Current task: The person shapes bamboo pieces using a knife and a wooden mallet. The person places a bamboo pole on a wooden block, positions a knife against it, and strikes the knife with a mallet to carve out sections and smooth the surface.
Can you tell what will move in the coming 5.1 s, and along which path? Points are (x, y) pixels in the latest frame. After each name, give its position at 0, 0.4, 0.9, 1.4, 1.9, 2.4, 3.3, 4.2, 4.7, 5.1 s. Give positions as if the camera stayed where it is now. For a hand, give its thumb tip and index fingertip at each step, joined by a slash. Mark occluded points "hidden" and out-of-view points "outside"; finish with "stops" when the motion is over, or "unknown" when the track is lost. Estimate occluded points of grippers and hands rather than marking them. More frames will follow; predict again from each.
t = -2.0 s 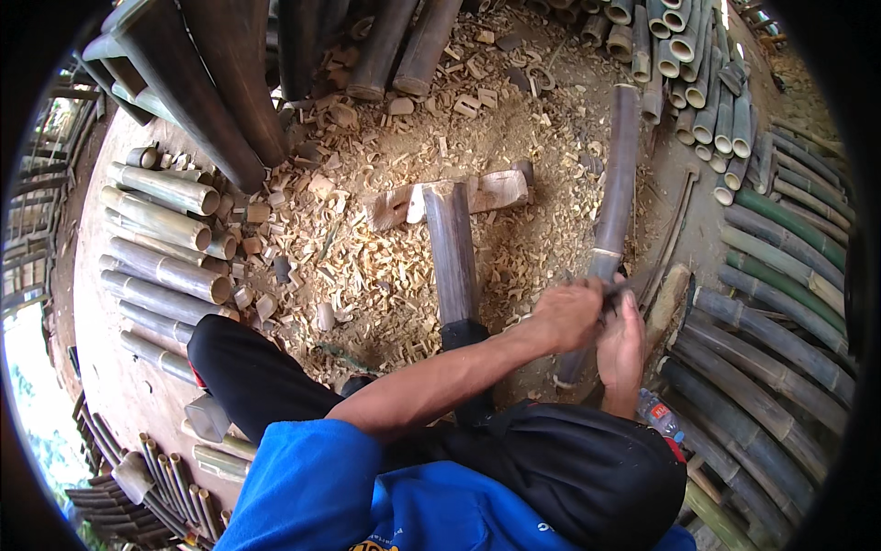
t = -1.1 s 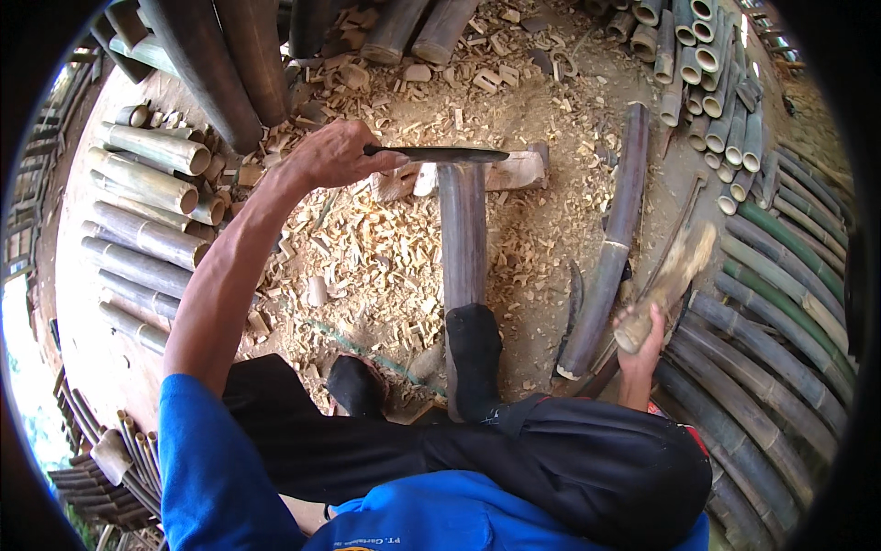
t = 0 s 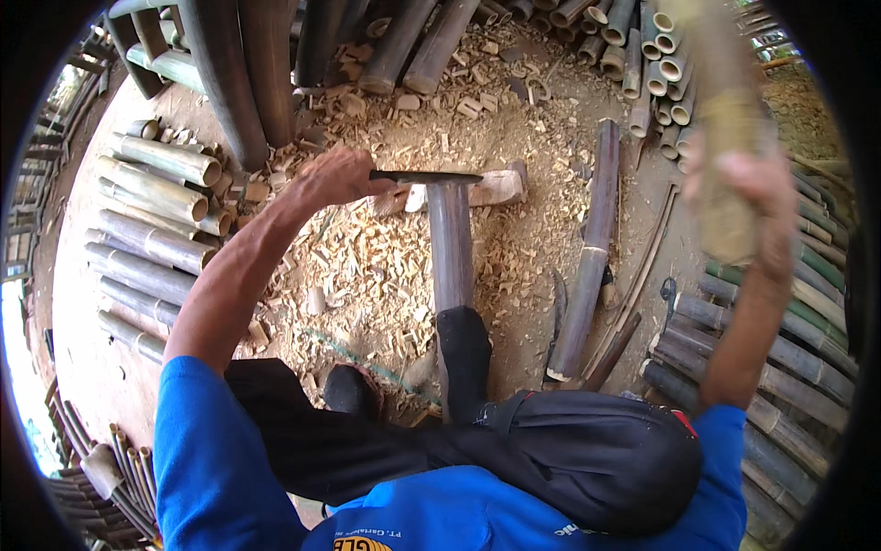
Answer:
dark-bladed knife: (410, 176) (397, 183) (398, 183) (404, 182) (409, 183) (396, 203) (416, 208) (419, 209) (416, 207) (430, 205)
frayed bamboo mallet: (724, 117) (635, 92) (720, 94) (707, 113) (604, 146) (566, 249) stops
left hand: (387, 187)/(348, 188) (388, 197)/(352, 200) (389, 189)/(359, 195) (393, 187)/(354, 191) (392, 190)/(363, 178) (302, 216)/(294, 198) (357, 198)/(317, 208) (352, 185)/(315, 201) (351, 182)/(321, 188) (353, 167)/(335, 148)
right hand: (687, 166)/(666, 130) (669, 187)/(652, 170) (714, 183)/(680, 164) (693, 218)/(657, 194) (592, 229)/(593, 212) (487, 342)/(473, 289) (314, 534)/(300, 519) (319, 533)/(304, 517) (324, 538)/(308, 522) (488, 367)/(497, 331)

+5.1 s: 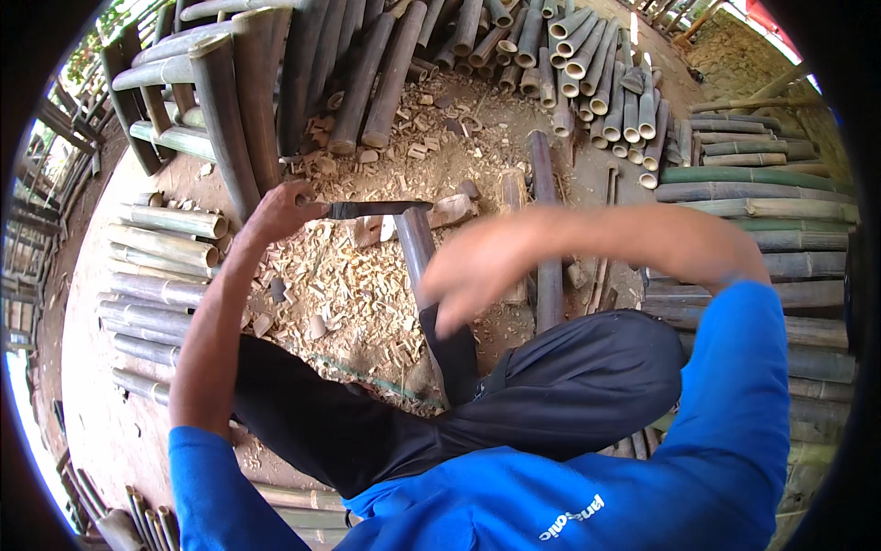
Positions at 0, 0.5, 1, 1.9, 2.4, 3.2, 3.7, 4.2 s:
dark-bladed knife: (376, 208) (372, 203) (371, 200) (375, 200) (373, 252) (371, 250) (370, 248) (380, 248)
frayed bamboo mallet: (513, 201) (508, 239) (537, 102) (517, 184) (482, 187) (411, 262) (446, 234) (441, 278)
left hand: (324, 210)/(308, 200) (366, 232)/(346, 242) (359, 237)/(335, 241) (367, 226)/(351, 224) (360, 289)/(347, 277) (351, 278)/(344, 279) stops
right hand: (449, 322)/(454, 300) (501, 265)/(523, 245) (505, 163)/(518, 137) (520, 220)/(509, 222) (496, 237)/(499, 222) (485, 261)/(471, 228) (473, 225)/(461, 221) (469, 240)/(466, 236)

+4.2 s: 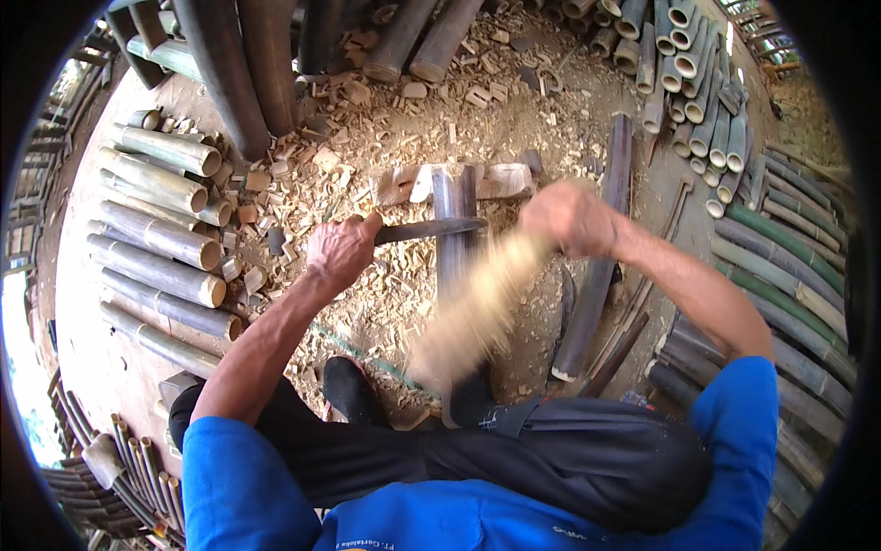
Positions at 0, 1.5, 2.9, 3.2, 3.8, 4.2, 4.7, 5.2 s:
dark-bladed knife: (417, 230) (405, 222) (409, 215) (403, 214) (421, 161) (419, 168) (414, 169) (408, 171)
frayed bamboo mallet: (489, 289) (475, 239) (471, 128) (601, 111) (581, 125) (502, 126) (512, 181) (508, 153)
left hand: (368, 228)/(363, 228) (363, 217)/(360, 217) (383, 219)/(371, 214) (387, 228)/(373, 221) (401, 167)/(377, 172) (406, 179)/(369, 181) (406, 182)/(372, 185) (397, 181)/(366, 191)
right hand: (532, 239)/(530, 235) (537, 224)/(536, 209) (568, 200)/(569, 157) (589, 196)/(597, 151) (580, 206)/(589, 172) (531, 238)/(554, 181) (536, 245)/(540, 210) (560, 226)/(566, 186)

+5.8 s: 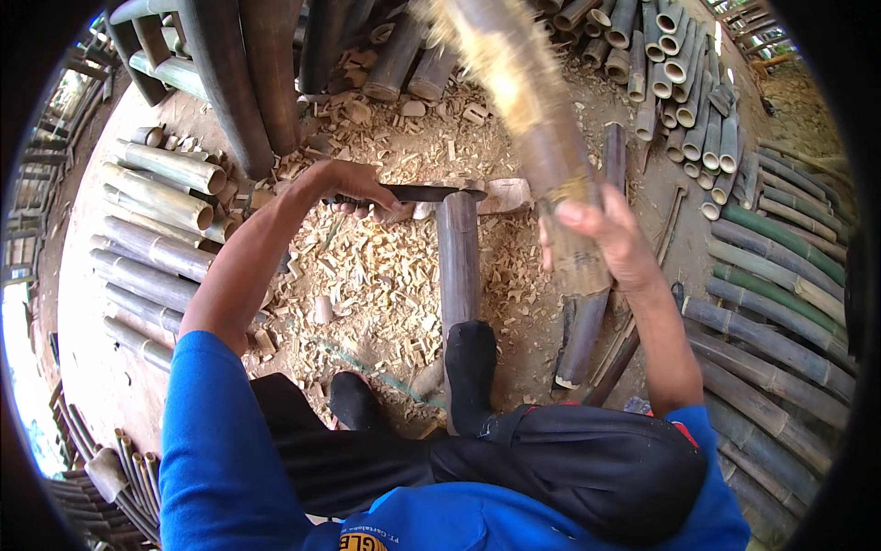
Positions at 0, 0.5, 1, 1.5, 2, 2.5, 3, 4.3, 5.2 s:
dark-bladed knife: (410, 193) (438, 241) (368, 139) (364, 150) (423, 244) (413, 243) (421, 238) (395, 228) (419, 187)
frayed bamboo mallet: (540, 124) (580, 151) (575, 171) (571, 182) (481, 190) (492, 245) (503, 241) (493, 223) (571, 150)
left hand: (400, 208)/(371, 217) (402, 245)/(396, 226) (352, 174)/(348, 174) (349, 178)/(338, 181) (389, 256)/(376, 249) (372, 240)/(368, 243) (376, 237)/(375, 237) (376, 230)/(371, 227) (405, 196)/(369, 200)
right hand: (564, 218)/(543, 168) (578, 232)/(572, 192) (575, 232)/(568, 196) (573, 235)/(565, 206) (547, 253)/(536, 188) (538, 224)/(525, 210) (535, 240)/(529, 229) (569, 201)/(553, 183) (565, 207)/(572, 151)

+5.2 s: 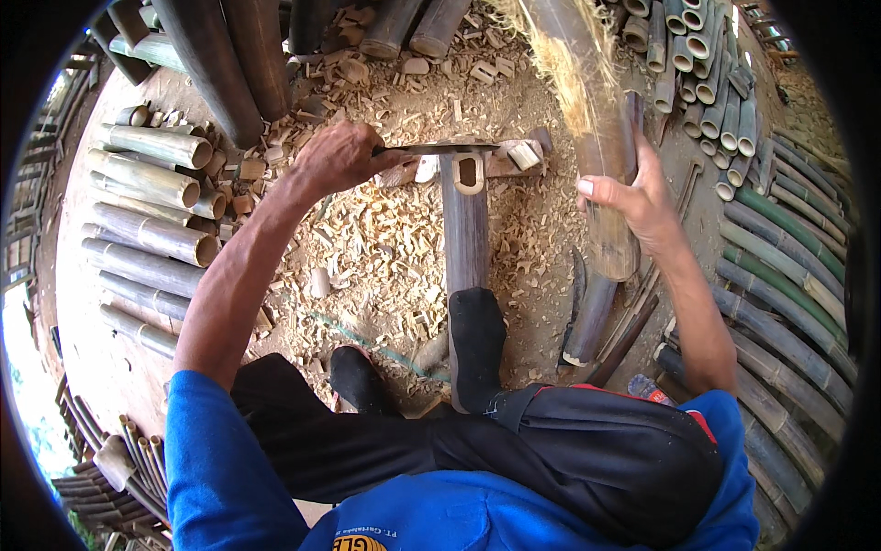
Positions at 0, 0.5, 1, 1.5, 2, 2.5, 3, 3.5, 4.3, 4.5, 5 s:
dark-bladed knife: (420, 150) (417, 150) (422, 150) (427, 154) (431, 157) (417, 162) (401, 219) (398, 218) (404, 212) (397, 208) (407, 201)
frayed bamboo mallet: (595, 117) (585, 95) (656, 75) (642, 62) (524, 77) (609, 103) (552, 136) (449, 160) (471, 281) (490, 205) (481, 285)
left hand: (405, 161)/(365, 165) (401, 167)/(359, 169) (404, 170)/(359, 170) (409, 169)/(373, 173) (414, 172)/(378, 176) (396, 185)/(374, 191) (369, 236)/(354, 220) (367, 230)/(350, 224) (352, 214)/(345, 220) (353, 213)/(348, 215) (355, 205)/(351, 207)
right hand: (588, 180)/(594, 118) (583, 161)/(600, 91) (592, 126)/(606, 62) (579, 147)/(600, 91) (526, 195)/(548, 150) (622, 165)/(548, 124) (561, 189)/(544, 164) (532, 224)/(514, 158) (520, 236)/(506, 228) (527, 190)/(514, 181) (506, 223)/(493, 217)

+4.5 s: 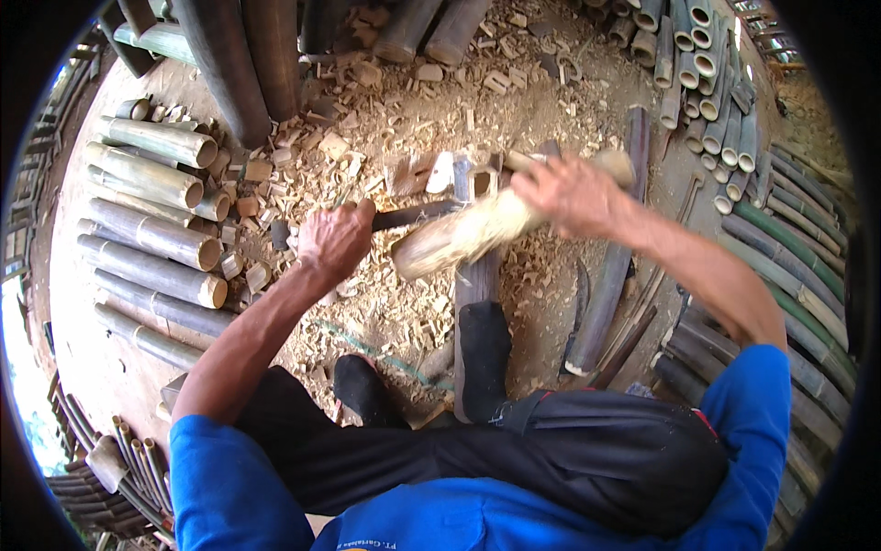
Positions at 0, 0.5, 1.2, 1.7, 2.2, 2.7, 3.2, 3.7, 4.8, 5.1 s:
dark-bladed knife: (406, 216) (417, 209) (383, 179) (261, 236) (262, 239) (334, 203) (426, 212) (422, 211) (420, 173) (408, 166)
frayed bamboo mallet: (502, 218) (492, 297) (596, 240) (568, 248) (565, 247) (569, 234) (598, 249) (532, 216) (487, 317) (521, 178)
left hand: (361, 220)/(356, 222) (364, 212)/(359, 214) (343, 215)/(321, 216) (256, 266)/(243, 260) (254, 268)/(236, 268) (309, 241)/(292, 219) (404, 226)/(386, 214) (387, 207)/(381, 211) (419, 209)/(413, 202) (413, 181)/(386, 178)
right hand: (539, 204)/(527, 194) (518, 236)/(507, 231) (577, 260)/(593, 247) (553, 294)/(582, 274) (547, 296)/(578, 272) (552, 289)/(583, 266) (586, 282)/(595, 254) (567, 199)/(559, 182) (543, 283)/(518, 267) (567, 277)/(575, 219)

